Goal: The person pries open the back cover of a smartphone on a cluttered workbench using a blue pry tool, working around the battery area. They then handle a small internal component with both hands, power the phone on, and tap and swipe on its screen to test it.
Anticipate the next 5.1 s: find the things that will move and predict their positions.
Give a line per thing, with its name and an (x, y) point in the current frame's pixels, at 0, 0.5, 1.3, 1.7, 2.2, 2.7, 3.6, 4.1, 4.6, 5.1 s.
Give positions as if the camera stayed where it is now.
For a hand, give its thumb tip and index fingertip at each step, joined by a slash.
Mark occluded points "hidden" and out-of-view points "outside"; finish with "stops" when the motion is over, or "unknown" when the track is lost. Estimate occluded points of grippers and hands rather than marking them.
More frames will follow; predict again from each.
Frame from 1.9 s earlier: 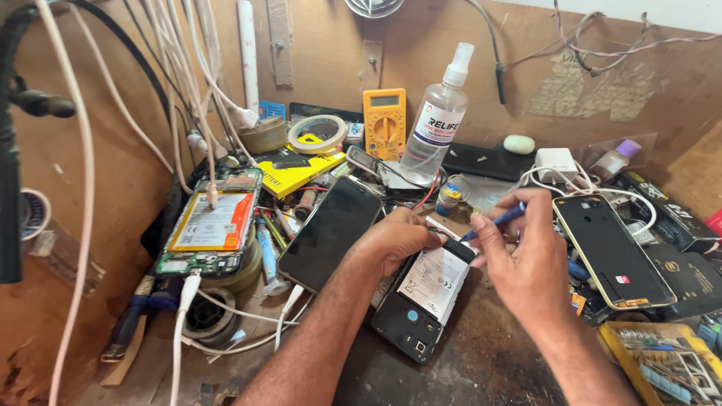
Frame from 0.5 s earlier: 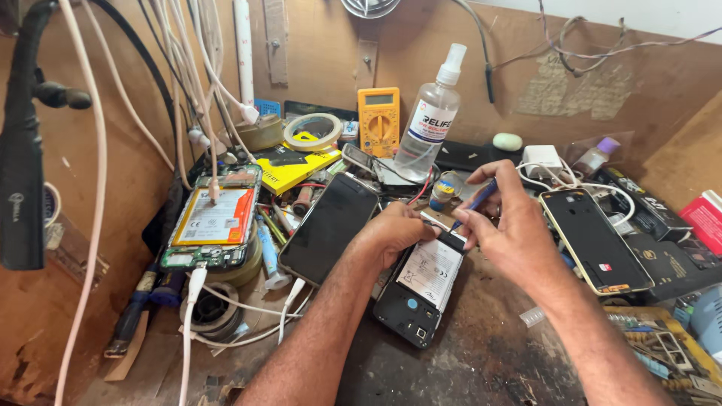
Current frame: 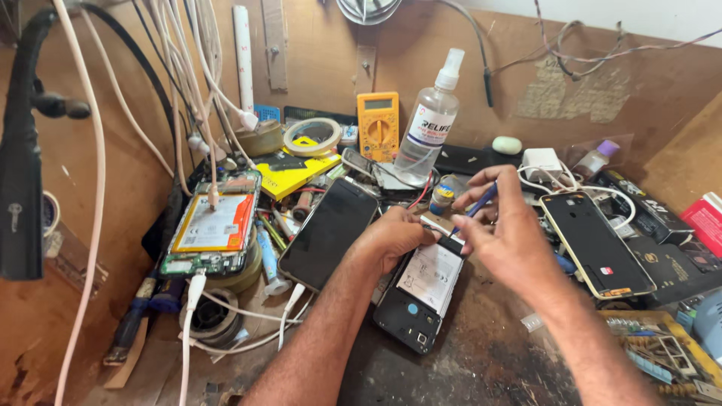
thin blue screwdriver / pry tool: (475, 209) (475, 207) (475, 209) (474, 209) (475, 209) (475, 211) (522, 223) (516, 278) (511, 279) (498, 235)
right hand: (456, 217)/(473, 187) (451, 213)/(478, 192) (458, 220)/(470, 185) (455, 217)/(470, 186) (454, 220)/(477, 195) (455, 219)/(475, 192) (519, 216)/(521, 194) (492, 279)/(501, 277) (489, 278)/(500, 270) (482, 236)/(481, 237)

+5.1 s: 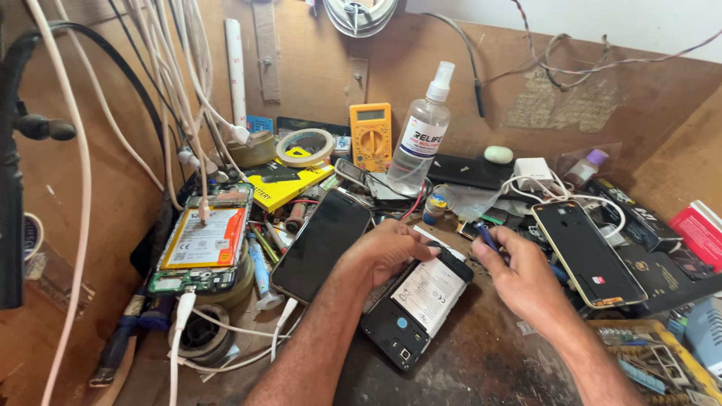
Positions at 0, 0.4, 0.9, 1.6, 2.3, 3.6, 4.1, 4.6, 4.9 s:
thin blue screwdriver / pry tool: (492, 244) (458, 237) (455, 236) (460, 235) (459, 235) (479, 228) (476, 231) stops
right hand: (476, 245)/(475, 245) (443, 241)/(439, 243) (440, 242)/(435, 243) (446, 241)/(441, 241) (440, 241)/(440, 243) (480, 224)/(498, 199) (478, 226)/(493, 201) stops

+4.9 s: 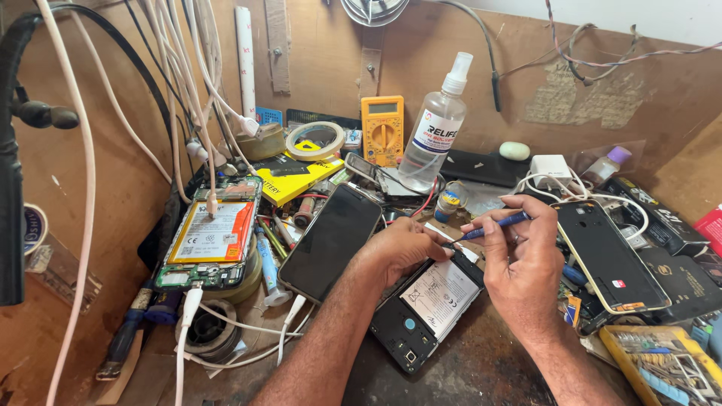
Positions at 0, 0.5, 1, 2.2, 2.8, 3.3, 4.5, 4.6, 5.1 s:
opened black smartphone with white battery: (428, 308) (431, 307) (432, 305) (430, 304) (429, 301) (427, 298) stops
thin blue screwdriver / pry tool: (485, 230) (477, 223) (476, 213) (475, 212) (476, 205) (476, 204) (474, 200) (474, 203) (469, 206)
left hand: (450, 257)/(454, 249) (450, 259)/(456, 248) (450, 259)/(457, 247) (449, 258)/(453, 247) (445, 255)/(448, 244) (444, 249)/(450, 238) (447, 245)/(452, 231) stops
right hand: (488, 223)/(506, 201) (470, 207)/(490, 206) (464, 213)/(479, 196) (462, 216)/(472, 190) (463, 212)/(475, 191) (458, 211)/(484, 186) (455, 202)/(473, 180) (455, 201)/(484, 183) (451, 206)/(478, 182)

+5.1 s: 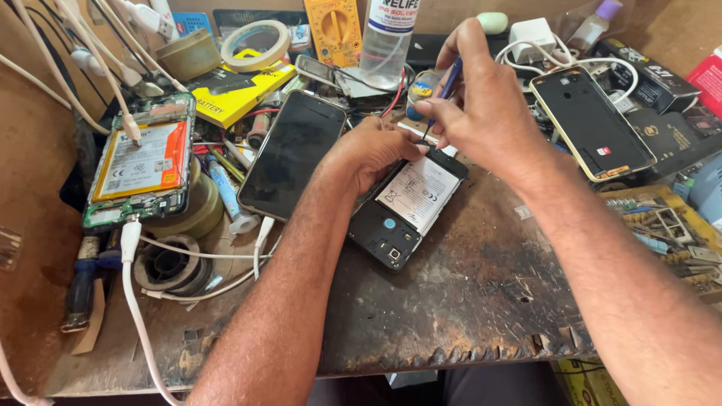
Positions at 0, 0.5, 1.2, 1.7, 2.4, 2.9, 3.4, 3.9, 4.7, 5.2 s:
opened black smartphone with white battery: (407, 205) (405, 206) (408, 201) (419, 196) (406, 209) (406, 210) (408, 212) stops
thin blue screwdriver / pry tool: (442, 97) (447, 97) (495, 219) (489, 202) (506, 178) (500, 185) (493, 185) (469, 137) (450, 141) (451, 135)
left hand: (421, 154)/(426, 137) (422, 156)/(426, 143) (415, 143)/(415, 142) (429, 147)/(433, 141) (422, 162)/(428, 153) (424, 163)/(430, 155) (425, 164)/(430, 154) (427, 171)/(433, 157) (430, 176)/(440, 161) (433, 175)/(440, 158)
right hand: (424, 102)/(450, 66) (430, 102)/(457, 71) (467, 170)/(460, 200) (458, 173)/(464, 184) (483, 184)/(487, 182) (474, 193)/(481, 181) (477, 189)/(491, 186) (449, 143)/(445, 144) (425, 148)/(429, 148) (431, 140)/(424, 138)

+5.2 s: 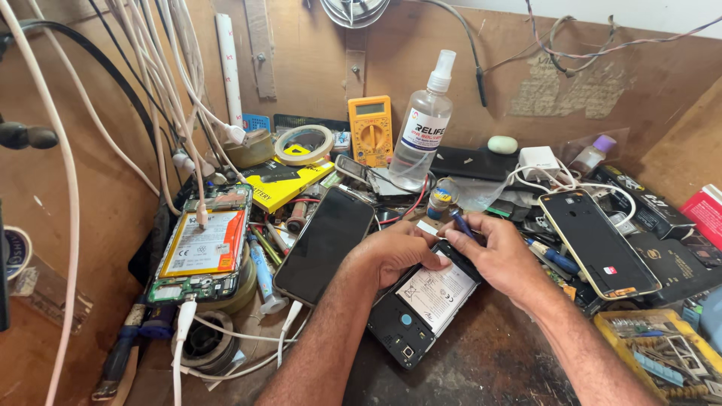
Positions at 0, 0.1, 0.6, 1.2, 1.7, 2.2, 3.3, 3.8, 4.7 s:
thin blue screwdriver / pry tool: (466, 231) (465, 232) (467, 233) (510, 206) (489, 218) (477, 222) (477, 223) (474, 221) (467, 210)
right hand: (447, 235)/(440, 231) (444, 235)/(438, 233) (444, 234)/(445, 233) (505, 194)/(505, 195) (486, 211)/(503, 195) (477, 218)/(494, 191) (477, 217)/(493, 192) (471, 219)/(486, 194) (454, 213)/(469, 193)

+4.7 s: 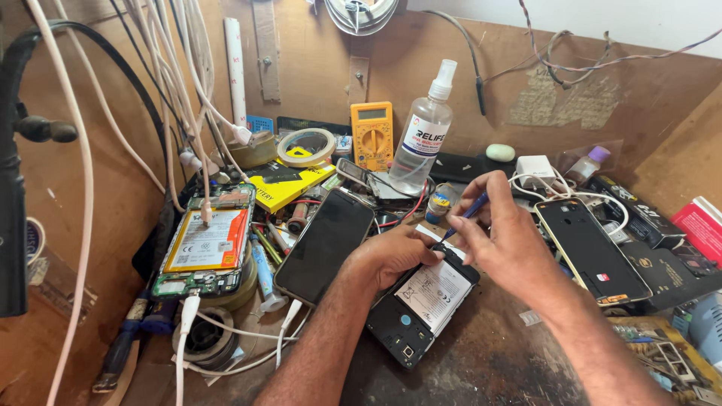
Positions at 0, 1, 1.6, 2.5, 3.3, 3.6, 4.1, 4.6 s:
opened black smartphone with white battery: (423, 302) (423, 302) (423, 302) (421, 302) (419, 292) (422, 279) (426, 295) (421, 303)
thin blue screwdriver / pry tool: (465, 215) (459, 212) (459, 212) (459, 213) (522, 242) (496, 307) (486, 311) (521, 295)
left hand: (441, 261)/(450, 248) (442, 260)/(447, 247) (442, 260)/(452, 241) (441, 259)/(450, 247) (433, 248)/(434, 248) (422, 233)/(428, 233) (434, 234)/(437, 237) (435, 248)/(438, 239)
right hand: (452, 218)/(467, 199) (442, 218)/(455, 188) (440, 220)/(460, 191) (446, 217)/(456, 193) (536, 214)/(522, 217) (477, 268)/(469, 293) (453, 294)/(455, 297) (488, 277)/(489, 283)

